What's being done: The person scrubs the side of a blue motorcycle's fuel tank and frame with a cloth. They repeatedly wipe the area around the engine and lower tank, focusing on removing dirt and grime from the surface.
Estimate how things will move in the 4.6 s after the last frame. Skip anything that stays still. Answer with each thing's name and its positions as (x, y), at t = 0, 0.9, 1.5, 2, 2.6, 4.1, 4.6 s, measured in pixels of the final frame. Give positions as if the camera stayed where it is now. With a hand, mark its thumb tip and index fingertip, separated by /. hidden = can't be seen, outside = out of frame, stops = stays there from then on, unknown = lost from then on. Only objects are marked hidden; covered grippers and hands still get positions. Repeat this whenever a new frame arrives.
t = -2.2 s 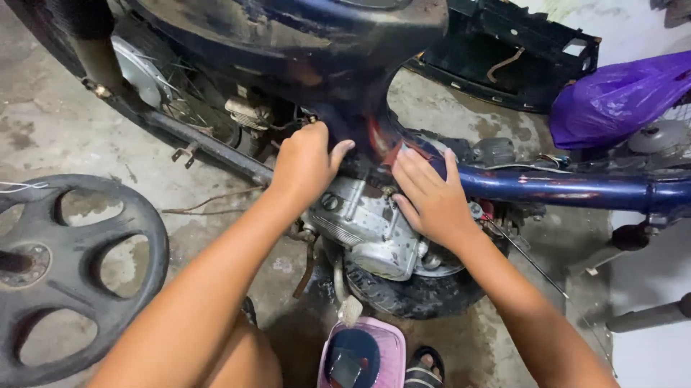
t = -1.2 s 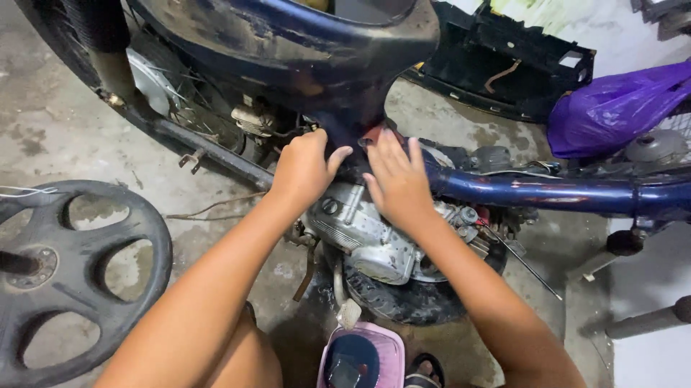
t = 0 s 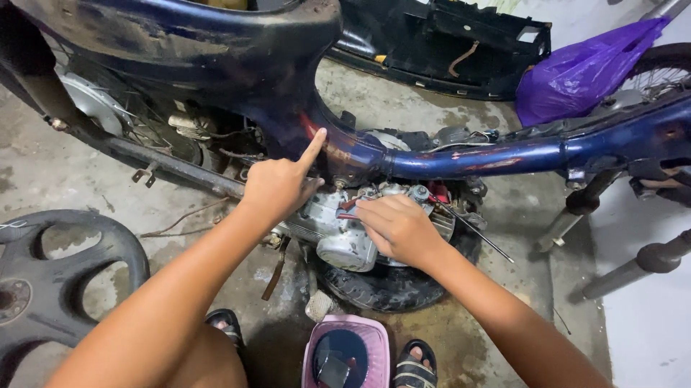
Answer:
folded red and grey sanding cloth: (350, 209) (334, 209) (333, 209) (330, 210) (329, 214) (359, 238) (355, 169)
left hand: (319, 187)/(322, 135) (317, 184)/(321, 135) (308, 179)/(311, 130) (313, 188)/(317, 137) (325, 193)/(329, 141) (362, 208)/(353, 155) (286, 156)/(266, 145)
right hand: (365, 218)/(355, 216) (350, 218)/(339, 214) (349, 219)/(339, 214) (347, 220)/(337, 216) (346, 224)/(336, 220) (366, 245)/(367, 247) (366, 183)/(356, 171)

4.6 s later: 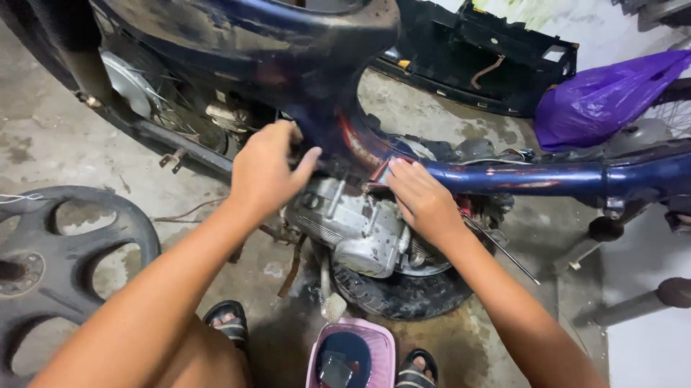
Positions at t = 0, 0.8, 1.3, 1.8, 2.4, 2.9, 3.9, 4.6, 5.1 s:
folded red and grey sanding cloth: (384, 174) (369, 170) (373, 169) (350, 145) (386, 172) (374, 165) (384, 181) (372, 169) (368, 165)
left hand: (318, 155)/(299, 142) (309, 138)/(296, 133) stops
right hand: (394, 189)/(385, 176) (378, 180)/(375, 169) (380, 179)/(377, 170) (360, 155)/(356, 149) (393, 182)/(388, 173) (377, 176)/(376, 167) (392, 194)/(384, 180) (378, 189)/(366, 172) (355, 197)/(353, 168)

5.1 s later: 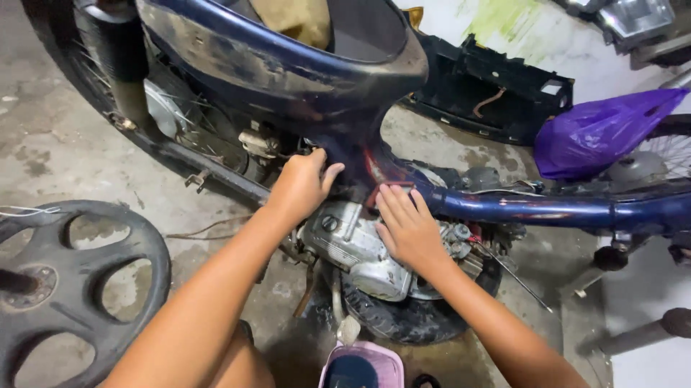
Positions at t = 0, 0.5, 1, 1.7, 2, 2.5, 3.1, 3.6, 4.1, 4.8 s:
folded red and grey sanding cloth: (389, 193) (376, 181) (343, 154) (339, 172) (340, 154) (331, 174) (334, 158) (327, 152) (348, 182) (340, 171)
left hand: (338, 167)/(322, 175) (338, 161)/(324, 175) (321, 142)/(326, 147) (308, 143)/(314, 150) (304, 142)/(322, 165) (302, 151)/(326, 164) (294, 131)/(313, 149) (294, 125)/(320, 143) (302, 135)/(320, 147) (292, 123)/(320, 150)
right hand: (375, 223)/(374, 196) (354, 214)/(367, 182) (310, 190)/(325, 151) (314, 205)/(331, 171) (311, 188)/(331, 149) (296, 213)/(324, 172) (302, 185)/(326, 155) (300, 182)/(321, 150) (325, 207)/(342, 176) (319, 201)/(332, 167)

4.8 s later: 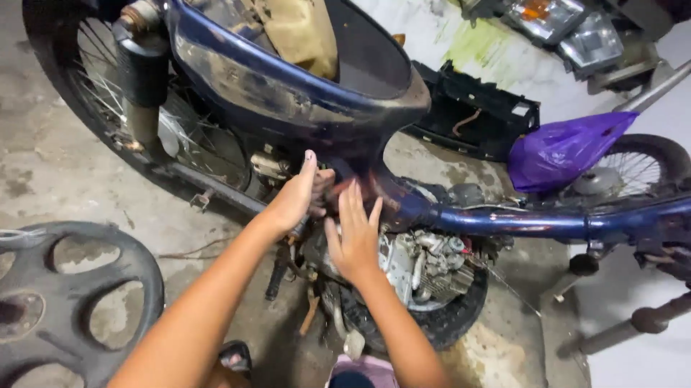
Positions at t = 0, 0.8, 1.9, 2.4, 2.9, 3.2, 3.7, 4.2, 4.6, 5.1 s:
folded red and grey sanding cloth: (348, 191) (344, 197) outside outside (360, 383) (405, 283) (358, 190) (368, 174) (360, 185) (359, 164)
left hand: (312, 148)/(330, 172) (318, 142)/(333, 173) (359, 178)/(323, 193) (355, 196)/(325, 194) (334, 162)/(325, 191) (333, 158)/(330, 192) (325, 160)/(333, 192) (324, 155)/(339, 183) (325, 154)/(340, 188) (331, 149)/(338, 190)
right hand: (328, 219)/(341, 187) (326, 223)/(338, 194) outside (351, 381)/outside (368, 386)/(360, 373) (398, 289)/(399, 279) (333, 208)/(350, 187) (317, 209)/(357, 171) (319, 229)/(351, 190) (329, 221)/(348, 173)

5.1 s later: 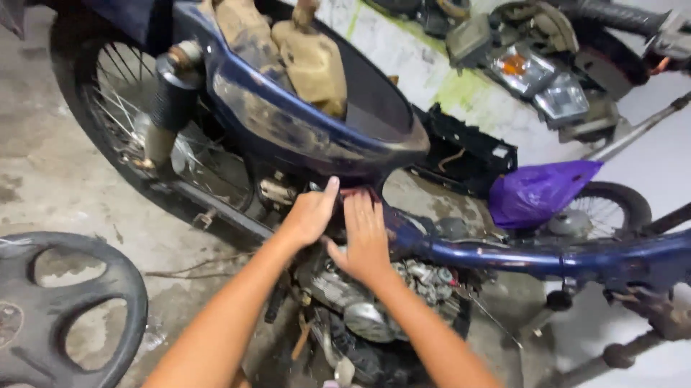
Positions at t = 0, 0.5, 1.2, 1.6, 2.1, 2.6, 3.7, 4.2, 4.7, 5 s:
folded red and grey sanding cloth: (357, 196) (363, 213) (357, 213) (359, 224) (358, 202) (360, 197) (364, 201) (365, 213) (368, 226) (365, 199)
left hand: (336, 182)/(338, 220) (354, 202)/(348, 211) (330, 197)/(340, 208) stops
right hand: (326, 248)/(347, 204) (327, 266)/(348, 224) (326, 254)/(348, 215) (334, 267)/(351, 229) (332, 245)/(350, 207) (326, 237)/(352, 199) (330, 235)/(354, 200) (336, 249)/(352, 217) (345, 262)/(357, 231) (332, 231)/(351, 199)

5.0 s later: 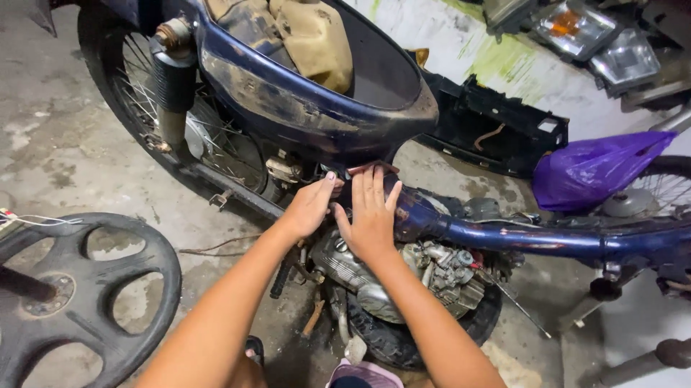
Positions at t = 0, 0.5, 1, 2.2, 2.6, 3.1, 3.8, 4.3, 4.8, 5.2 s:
folded red and grey sanding cloth: (370, 172) (374, 183) (381, 193) (373, 196) (374, 195) (385, 187) (364, 187) (377, 193) hidden hidden
left hand: (333, 173)/(343, 183) (337, 178)/(341, 184) (362, 192)/(343, 189) (341, 182)/(339, 200) (340, 181)/(338, 200) (339, 180)/(338, 201) (338, 179)/(345, 190) (341, 179)/(342, 202) stops
right hand: (336, 205)/(356, 172) (349, 214)/(360, 185) (359, 220)/(361, 201) (359, 218)/(358, 208) (344, 199)/(378, 180) (373, 193)/(382, 169) (366, 217)/(352, 190) (376, 218)/(365, 191) (378, 200)/(369, 174) (376, 202)/(368, 177)

